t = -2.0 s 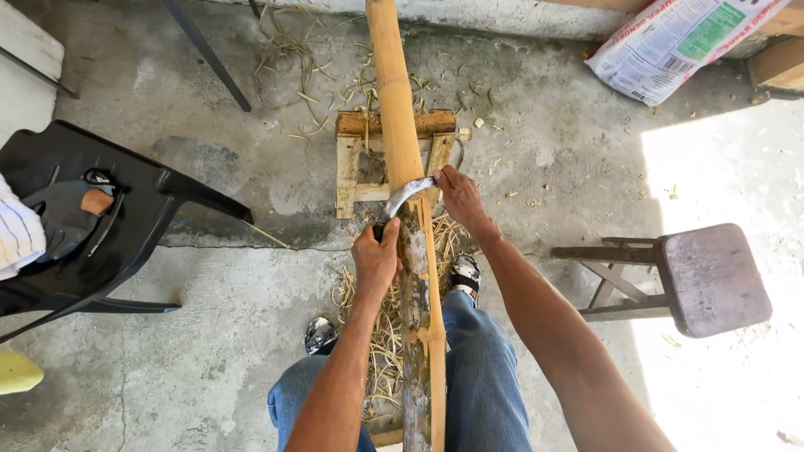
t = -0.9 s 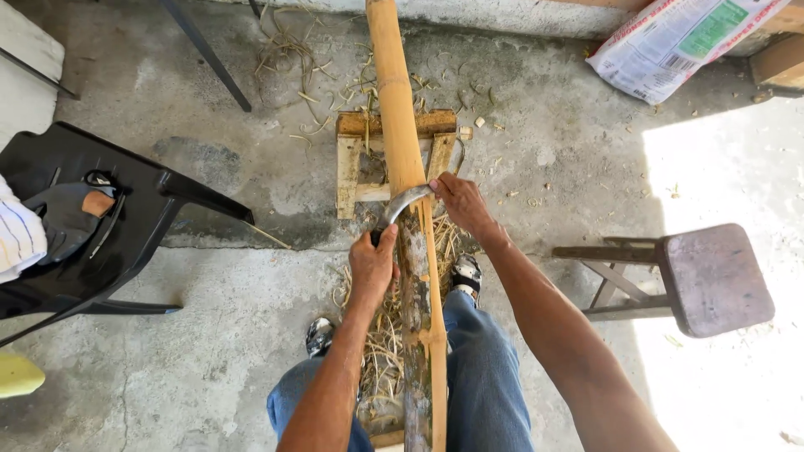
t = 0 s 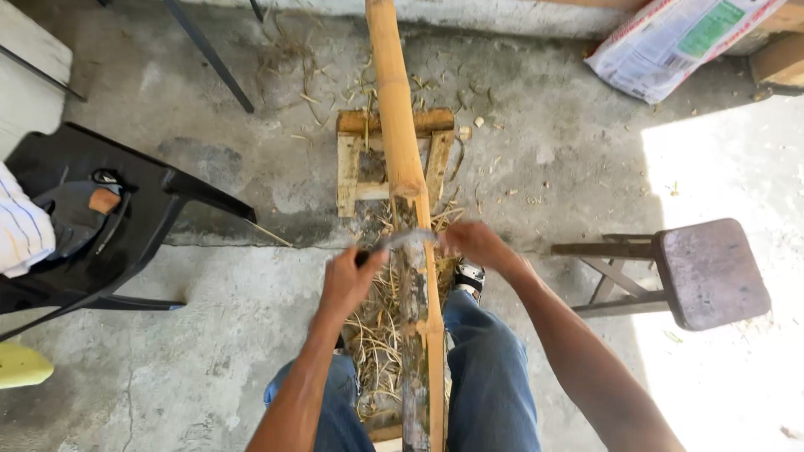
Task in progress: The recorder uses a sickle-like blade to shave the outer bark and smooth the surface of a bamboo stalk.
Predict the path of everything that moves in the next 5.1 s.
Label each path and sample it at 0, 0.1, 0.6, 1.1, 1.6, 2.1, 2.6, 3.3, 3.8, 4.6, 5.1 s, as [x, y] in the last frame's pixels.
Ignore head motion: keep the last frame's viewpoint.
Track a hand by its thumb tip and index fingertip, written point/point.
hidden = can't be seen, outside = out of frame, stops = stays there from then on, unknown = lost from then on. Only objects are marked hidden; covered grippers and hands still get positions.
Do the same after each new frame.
curved sickle blade with black handle: [393, 241] [400, 214] [405, 306] [408, 218] [403, 243] [399, 258] [400, 258] [401, 356] [397, 204] [396, 270] [392, 246]
left hand: [383, 261]/[375, 273] [391, 232]/[378, 243] [390, 297]/[376, 307] [397, 234]/[378, 244] [396, 255]/[377, 261] [390, 272]/[375, 278] [388, 270]/[377, 276] [392, 367]/[376, 372] [384, 215]/[371, 224] [384, 278]/[374, 287] [381, 258]/[372, 266]
right hand: [444, 240]/[444, 244] [445, 206]/[441, 212] [453, 293]/[450, 296] [446, 223]/[443, 231] [445, 250]/[450, 255] [444, 255]/[448, 262] [443, 261]/[449, 268] [447, 348]/[454, 361] [429, 202]/[437, 210] [439, 276]/[445, 284] [432, 247]/[437, 256]

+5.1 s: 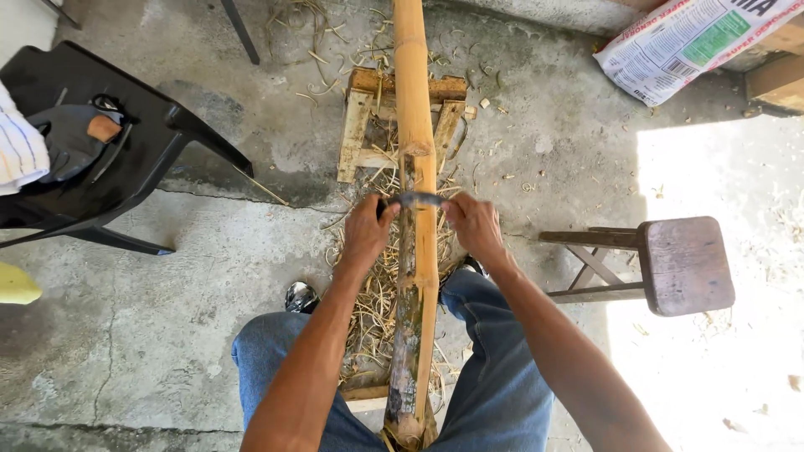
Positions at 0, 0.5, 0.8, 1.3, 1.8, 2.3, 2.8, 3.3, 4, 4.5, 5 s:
curved sickle blade with black handle: [408, 197] [412, 192] [420, 145] [414, 164] [415, 205] [415, 241] [428, 177] [420, 271] [416, 327] [417, 262] [409, 290]
left hand: [396, 207]/[386, 214] [397, 202]/[387, 211] [406, 154]/[391, 158] [403, 171]/[388, 176] [405, 213]/[389, 218] [408, 245]/[392, 256] [419, 185]/[400, 188] [415, 280]/[395, 283] [409, 341]/[392, 328] [404, 268]/[385, 268] [397, 300]/[379, 298]
right hand: [446, 202]/[449, 212] [456, 196]/[453, 202] [450, 152]/[456, 155] [446, 175]/[447, 182] [452, 210]/[454, 220] [450, 252]/[459, 268] [454, 185]/[456, 196] [448, 291]/[458, 293] [452, 335]/[450, 339] [447, 267]/[448, 276] [441, 302]/[443, 305]

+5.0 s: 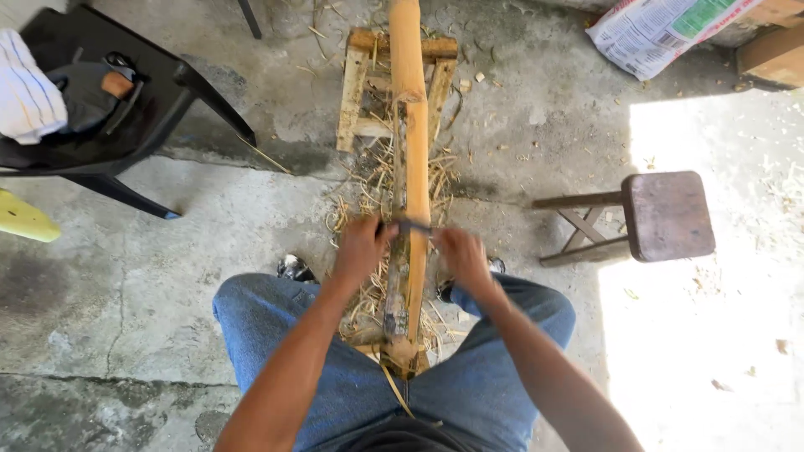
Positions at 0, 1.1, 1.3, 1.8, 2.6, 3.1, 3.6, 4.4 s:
curved sickle blade with black handle: [407, 225] [408, 223] [399, 307] [412, 204] [414, 198] [410, 231] [416, 215] [422, 202]
left hand: [396, 230]/[379, 230] [399, 228]/[383, 231] [388, 309]/[373, 302] [404, 207]/[387, 210] [400, 202]/[385, 207] [394, 236]/[380, 241] [404, 217]/[390, 217] [410, 206]/[394, 208]
right hand: [437, 237]/[439, 243] [439, 236]/[444, 239] [432, 320]/[439, 322] [441, 209]/[446, 223] [443, 203]/[453, 211] [442, 245]/[449, 256] [442, 217]/[448, 226] [445, 207]/[452, 216]

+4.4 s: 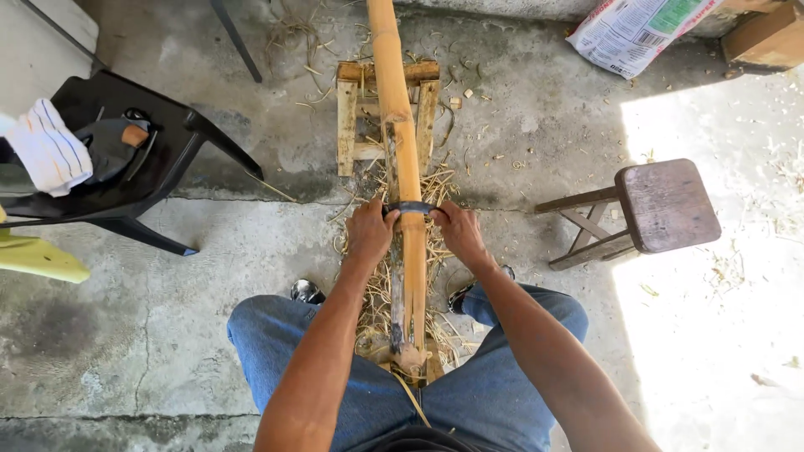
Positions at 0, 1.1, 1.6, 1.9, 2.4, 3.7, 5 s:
curved sickle blade with black handle: [410, 206] [415, 243] [416, 223] [419, 216] [399, 264] [404, 277] [355, 159]
partly shaved bamboo pole: [401, 147] [401, 147] [401, 147] [401, 147] [401, 147] [421, 151] [414, 160]
left hand: [399, 210]/[384, 213] [406, 248]/[390, 250] [404, 228]/[390, 235] [408, 221]/[392, 222] [379, 282]/[368, 290] [434, 282]/[413, 292] [356, 185]/[357, 198]
right hand: [432, 208]/[440, 217] [442, 248]/[447, 260] [442, 226]/[446, 237] [446, 217]/[447, 229] [453, 264]/[453, 276] [416, 225]/[424, 213] [441, 195]/[424, 207]

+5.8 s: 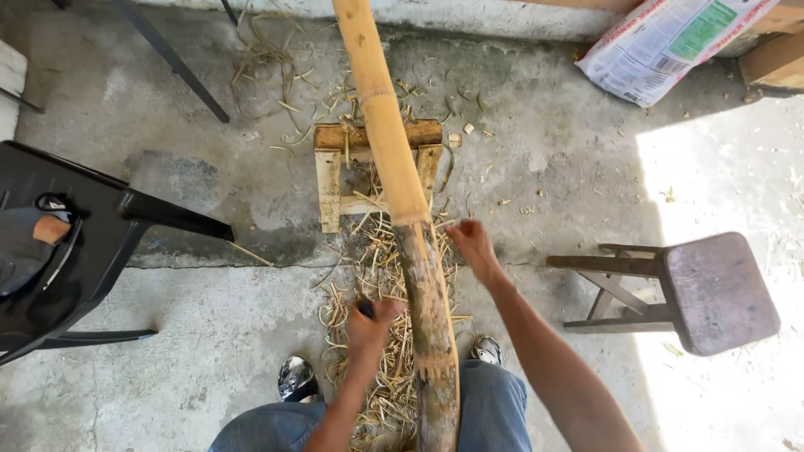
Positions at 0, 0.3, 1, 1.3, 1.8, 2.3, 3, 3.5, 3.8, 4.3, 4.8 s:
curved sickle blade with black handle: [361, 296] [403, 320] [399, 324] [392, 326] [393, 342] [357, 277] [412, 212] [412, 228] [415, 213] [410, 231] [412, 223]
partly shaved bamboo pole: [416, 244] [423, 247] [420, 243] [419, 251] [424, 263] stops
small wooden sawhorse: [364, 161] [370, 158] [373, 177] [375, 204] [389, 242] stops
left hand: [399, 305]/[390, 311] [441, 344]/[421, 338] [422, 346]/[417, 335] [418, 349]/[407, 366] [422, 358]/[416, 366] [345, 302]/[352, 309] [397, 222]/[388, 240] [397, 237]/[395, 244] [400, 226]/[398, 246] [398, 245]/[397, 259] [398, 252]/[396, 265]
right hand: [447, 226]/[462, 223] [415, 173]/[445, 159] [422, 194]/[450, 191] [433, 228]/[463, 216] [459, 273]/[483, 252] [538, 212]/[529, 213] [450, 200]/[455, 210] [448, 222]/[455, 225] [451, 204]/[454, 215] [448, 209]/[454, 220] [446, 220]/[449, 223]

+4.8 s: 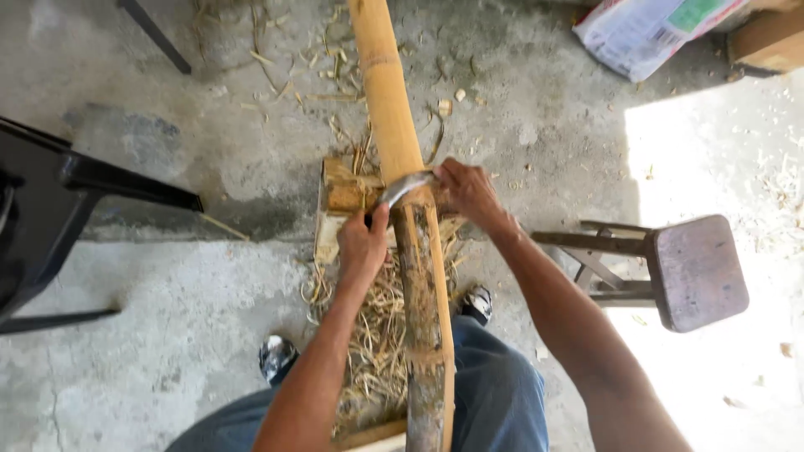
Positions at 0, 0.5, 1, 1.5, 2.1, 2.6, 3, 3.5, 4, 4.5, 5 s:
curved sickle blade with black handle: [397, 190] [395, 209] [393, 223] [391, 206] [393, 175] [390, 205] [392, 222] [399, 200] [404, 271] [401, 191] [401, 198]
left hand: [384, 221]/[380, 235] [380, 226]/[383, 237] [381, 233]/[375, 230] [380, 237]/[381, 249] [380, 195]/[375, 211] [378, 223]/[373, 227] [379, 238]/[377, 247] [386, 223]/[384, 239] [391, 281]/[380, 286] [391, 202]/[375, 223] [391, 209]/[375, 225]
right hand: [433, 186]/[436, 189] [430, 177]/[435, 185] [433, 182]/[431, 180] [434, 183]/[441, 195] [435, 153]/[436, 165] [433, 173]/[440, 183] [433, 192]/[439, 203] [436, 179]/[437, 189] [447, 275]/[445, 277] [435, 185]/[435, 196] [435, 191]/[438, 204]

